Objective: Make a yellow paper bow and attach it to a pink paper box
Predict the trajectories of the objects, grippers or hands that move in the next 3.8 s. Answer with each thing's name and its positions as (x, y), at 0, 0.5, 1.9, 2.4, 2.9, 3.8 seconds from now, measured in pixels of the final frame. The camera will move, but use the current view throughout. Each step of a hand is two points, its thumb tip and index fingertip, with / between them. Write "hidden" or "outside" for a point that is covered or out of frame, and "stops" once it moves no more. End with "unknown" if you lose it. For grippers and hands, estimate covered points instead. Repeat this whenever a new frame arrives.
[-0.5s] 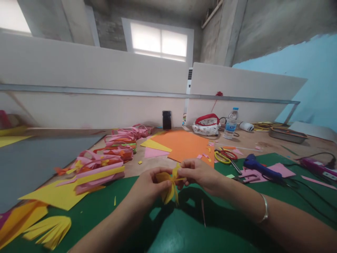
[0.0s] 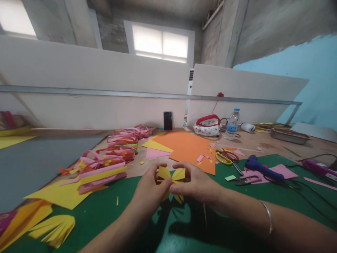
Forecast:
yellow paper bow cutout: (172, 181) (174, 183) (174, 194) (173, 182) (170, 181) (171, 186)
right hand: (170, 189)/(171, 169) (176, 184)/(172, 174) (183, 184)/(175, 174) (185, 175)/(179, 166) (184, 174)/(178, 167) (183, 179)/(178, 169)

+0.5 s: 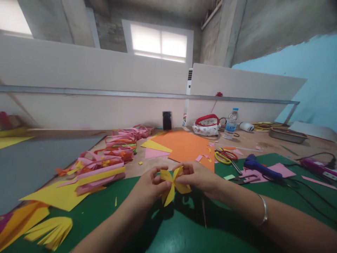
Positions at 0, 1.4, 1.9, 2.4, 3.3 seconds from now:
yellow paper bow cutout: (173, 183) (173, 194) (173, 182) (169, 181) (170, 186)
left hand: (177, 181)/(169, 169) (173, 178)/(170, 172) (174, 171)/(166, 167) (174, 179)/(168, 170) (174, 176)/(170, 171)
right hand: (175, 184)/(171, 174) (182, 184)/(174, 174) (184, 175)/(178, 166) (183, 174)/(177, 167) (182, 178)/(177, 169)

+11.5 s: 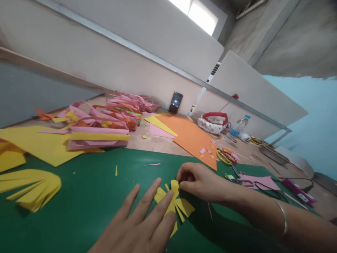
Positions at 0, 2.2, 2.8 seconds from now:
right hand: (184, 187)/(178, 186) (183, 192)/(175, 199) (184, 193)/(174, 200)

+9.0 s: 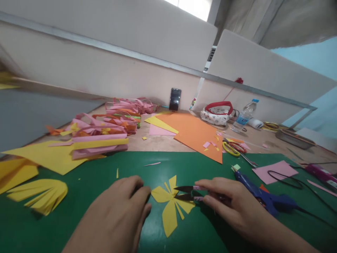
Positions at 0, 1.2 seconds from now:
right hand: (203, 200)/(193, 191) (205, 202)/(197, 201)

